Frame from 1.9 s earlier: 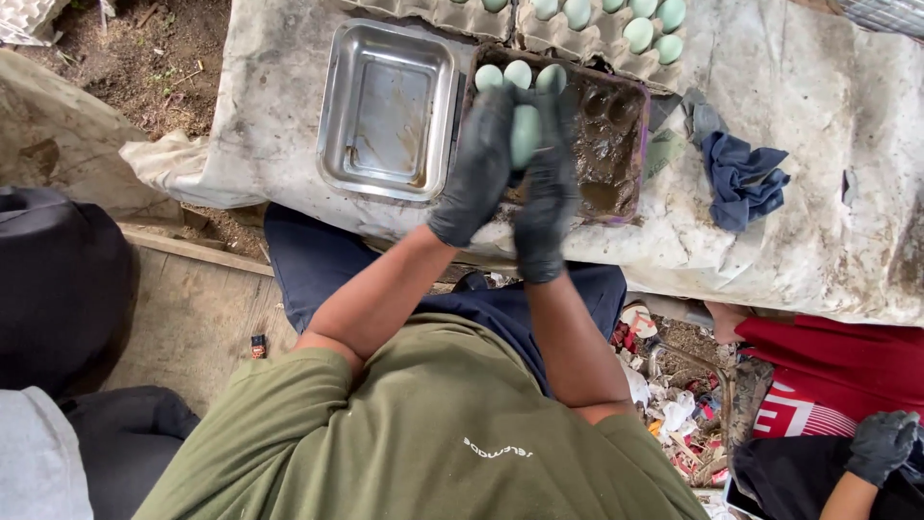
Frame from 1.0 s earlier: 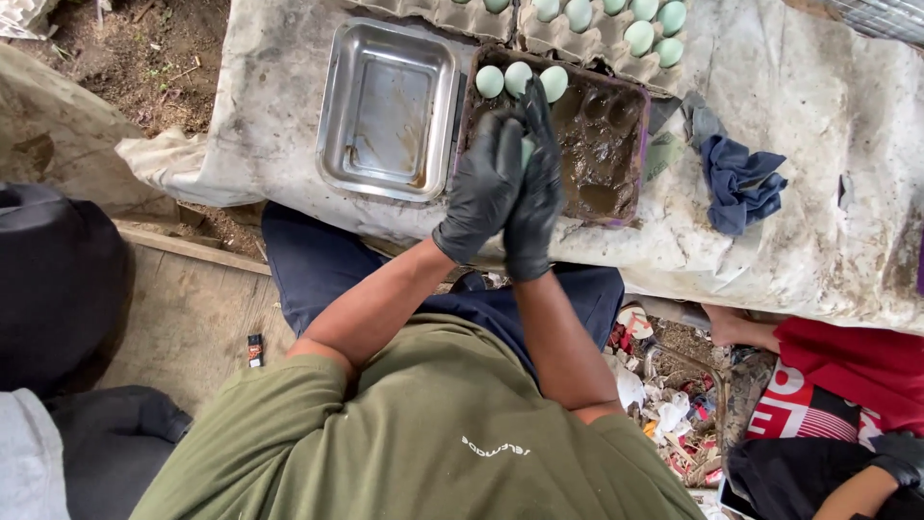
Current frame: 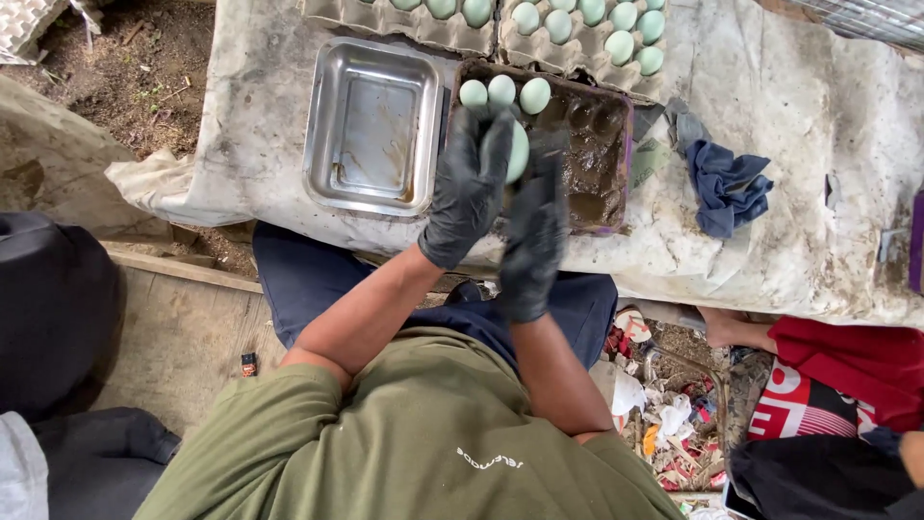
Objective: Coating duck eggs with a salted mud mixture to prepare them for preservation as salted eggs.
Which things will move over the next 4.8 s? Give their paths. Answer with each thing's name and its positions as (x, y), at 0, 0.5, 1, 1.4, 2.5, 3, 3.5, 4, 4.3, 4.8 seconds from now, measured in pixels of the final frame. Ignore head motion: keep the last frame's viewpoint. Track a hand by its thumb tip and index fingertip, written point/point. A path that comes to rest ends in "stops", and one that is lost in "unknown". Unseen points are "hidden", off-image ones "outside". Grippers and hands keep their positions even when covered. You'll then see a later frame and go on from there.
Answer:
pale green duck egg: (513, 150) (521, 205) (467, 130) (496, 202) (488, 149) (514, 167) (491, 153) (484, 153) (481, 156) (491, 175)
small gray scrubbing sheet: hidden (528, 166) (468, 240) hidden hidden hidden (541, 157) hidden hidden hidden
left hand: (509, 121)/(511, 104) (513, 181)/(523, 178) (432, 99)/(467, 90) (480, 148)/(541, 161) (468, 109)/(499, 110) (510, 142)/(516, 138) (479, 117)/(500, 119) (469, 126)/(488, 129) (465, 127)/(464, 89) (476, 143)/(472, 91)
right hand: (519, 233)/(542, 209) (523, 191)/(524, 158) (489, 254)/(485, 222) (515, 251)/(512, 231) (488, 243)/(490, 198) (530, 183)/(524, 157) (569, 169)/(571, 143) (498, 212)/(498, 160) (505, 223)/(495, 162) (516, 190)/(509, 136)

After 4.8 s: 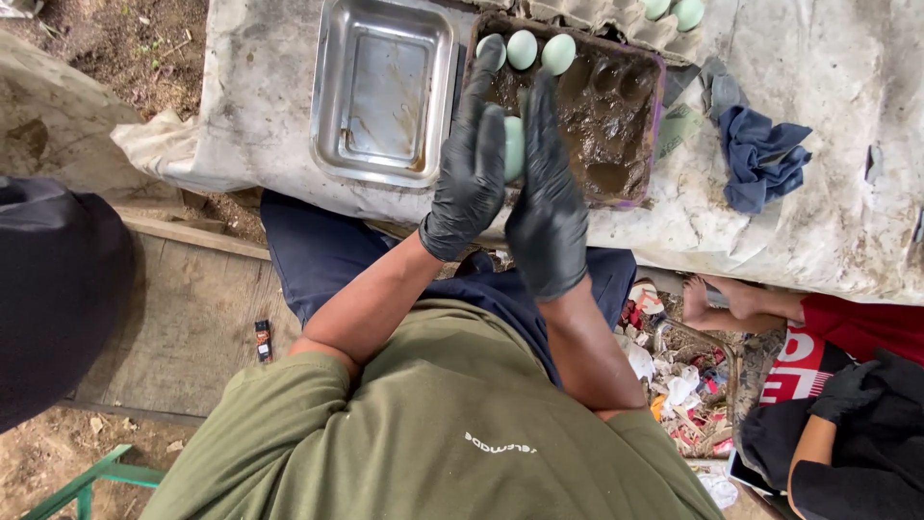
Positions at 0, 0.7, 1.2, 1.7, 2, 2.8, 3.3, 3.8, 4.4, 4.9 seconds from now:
pale green duck egg: (511, 147) (519, 152) (505, 173) (485, 122) hidden hidden hidden (508, 141) (523, 163) (521, 145)
small gray scrubbing sheet: hidden (538, 137) (513, 163) hidden hidden (542, 119) (548, 136) (573, 134) (541, 123) (565, 153)
left hand: (495, 111)/(492, 51) (510, 117)/(523, 69) (493, 112)/(501, 68) (465, 75)/(486, 68) (519, 123)/(528, 97) (539, 137)/(534, 72) (526, 113)/(528, 49) (494, 87)/(531, 90) (517, 115)/(517, 71) (510, 100)/(534, 87)
right hand: (537, 164)/(532, 104) (535, 162)/(524, 122) (513, 196)/(516, 142) (539, 205)/(511, 158) (523, 151)/(514, 133) (554, 146)/(562, 122) (520, 168)/(533, 125) (587, 168)/(620, 148) (544, 131)/(533, 106) (569, 141)/(562, 104)

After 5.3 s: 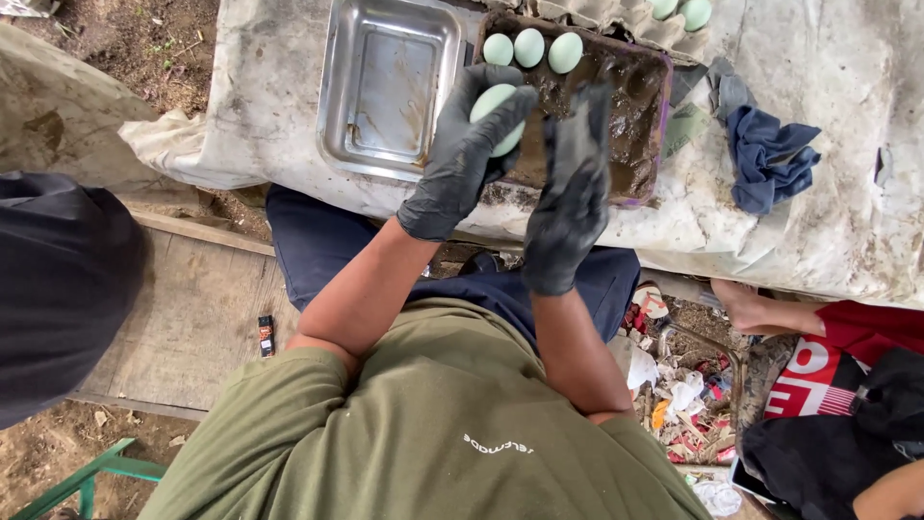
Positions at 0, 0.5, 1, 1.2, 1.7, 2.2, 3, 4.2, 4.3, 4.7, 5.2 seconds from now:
pale green duck egg: (498, 120) (530, 154) (526, 135) (528, 138) (531, 146) (530, 152) (508, 135) (518, 162) (522, 165) (517, 159) (510, 137)
small gray scrubbing sheet: (569, 147) (541, 148) (525, 182) (536, 146) (544, 159) (563, 115) (526, 183) (531, 152) (531, 134) (538, 159) (572, 151)
left hand: (529, 98)/(515, 86) (520, 118)/(538, 111) (508, 113)/(522, 55) (524, 126)/(532, 82) (531, 100)/(536, 115) (543, 122)/(535, 121) (480, 81)/(515, 107) (509, 120)/(520, 139) (506, 128)/(502, 104) (494, 111)/(497, 51) (489, 82)/(536, 100)
right hand: (564, 187)/(592, 166) (538, 172)/(539, 148) (534, 180)/(544, 115) (543, 155)/(541, 110) (532, 163)/(549, 113) (569, 112)/(550, 89) (521, 199)/(531, 146) (532, 170)/(525, 131) (539, 159)/(526, 121) (539, 175)/(543, 116) (591, 186)/(599, 138)

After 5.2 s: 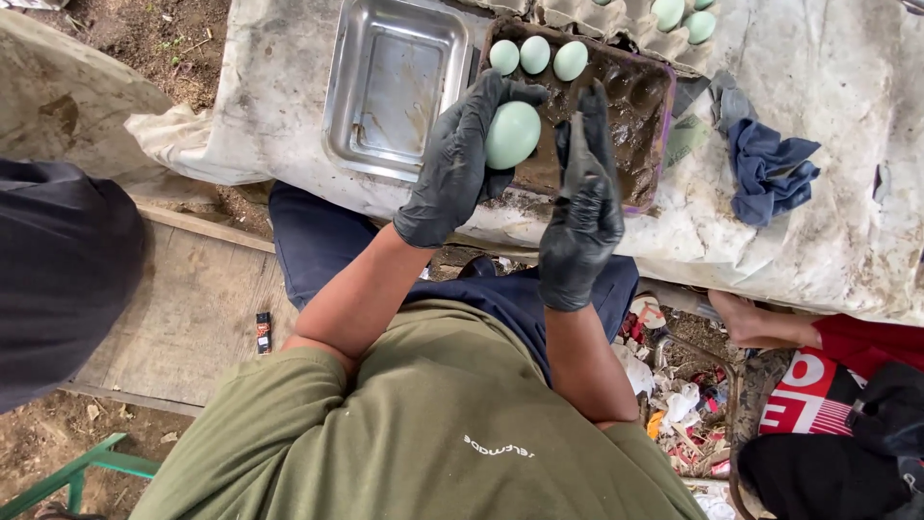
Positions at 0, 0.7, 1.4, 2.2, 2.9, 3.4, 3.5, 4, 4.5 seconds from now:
pale green duck egg: (511, 134) (505, 115) (541, 157) (536, 171) (521, 155) (511, 145) (507, 119) (572, 298) (544, 117)
small gray scrubbing sheet: (573, 149) (508, 181) hidden hidden (545, 166) (505, 218) (496, 230) (503, 262) (507, 280)
left hand: (492, 79)/(538, 98) (480, 68)/(532, 71) (558, 153)/(546, 114) (519, 129)/(528, 83) (542, 137)/(549, 133) (512, 120)/(519, 111) (498, 99)/(513, 82) (566, 385)/(623, 219) (558, 158)/(553, 80)
right hand: (591, 184)/(600, 137) (509, 192)/(506, 141) (567, 137)/(576, 107) (539, 192)/(552, 157) (543, 167)/(561, 144) (509, 226)/(528, 194) (512, 249)/(500, 205) (503, 254)/(499, 228) (527, 274)/(528, 259)

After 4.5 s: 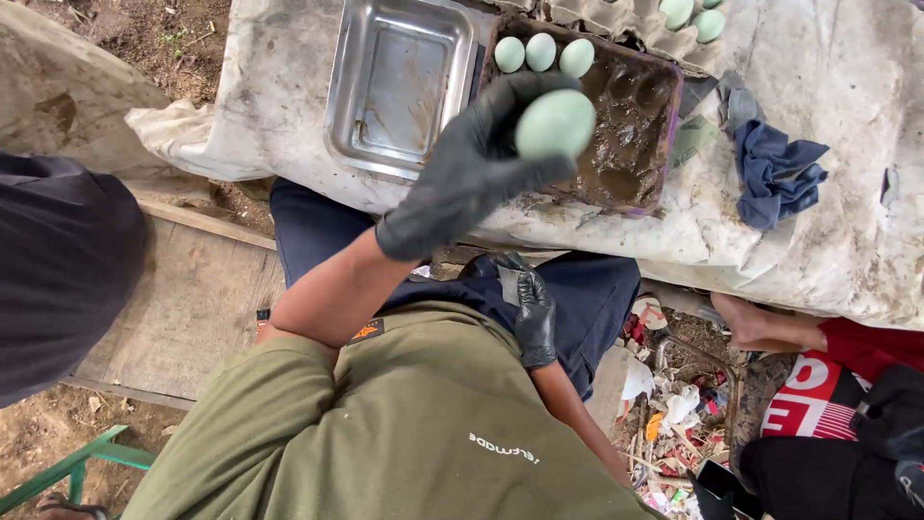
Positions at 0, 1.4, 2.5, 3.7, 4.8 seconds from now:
pale green duck egg: (556, 127) (526, 195) (507, 204) (498, 132) (506, 168)
small gray scrubbing sheet: (510, 283) (550, 215) (519, 166) hidden (557, 183)
left hand: (569, 170)/(566, 89) (541, 199)/(533, 168) (519, 186)/(513, 177) (478, 93)/(503, 88) (501, 123)/(517, 127)
right hand: (530, 278)/(531, 262) (548, 213)/(560, 176) (512, 211)/(530, 166) (522, 210)/(521, 163) (546, 215)/(557, 187)

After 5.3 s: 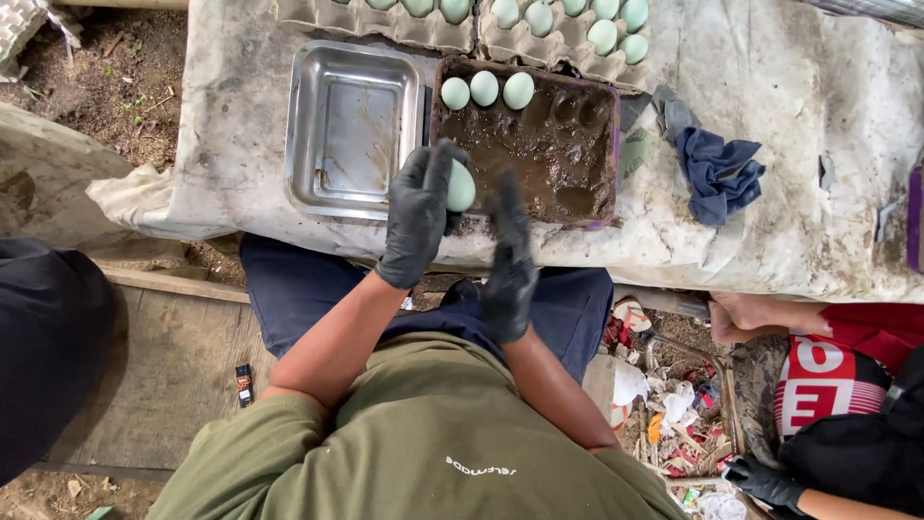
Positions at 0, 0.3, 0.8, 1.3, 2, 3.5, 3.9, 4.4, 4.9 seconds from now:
pale green duck egg: (456, 185) (467, 186) (493, 223) (463, 190) (463, 189) (467, 207) (458, 197) (468, 186) (466, 194)
small gray scrubbing sheet: (493, 213) (475, 223) (472, 247) (468, 267) (525, 201) (533, 199) hidden hidden hidden
left hand: (446, 136)/(461, 155) (455, 159)/(466, 159) (508, 188)/(502, 189) (467, 142)/(483, 158) (473, 157)/(452, 158) (479, 193)/(474, 182) (445, 171)/(465, 171) (455, 161)/(459, 162) (464, 186)/(470, 178)
right hand: (499, 224)/(481, 190) (473, 234)/(472, 187) (499, 172)/(491, 152) (502, 226)/(518, 194) (523, 231)/(529, 203) (529, 209)/(543, 182) (432, 236)/(447, 204) (456, 240)/(465, 203) (474, 238)/(476, 193)

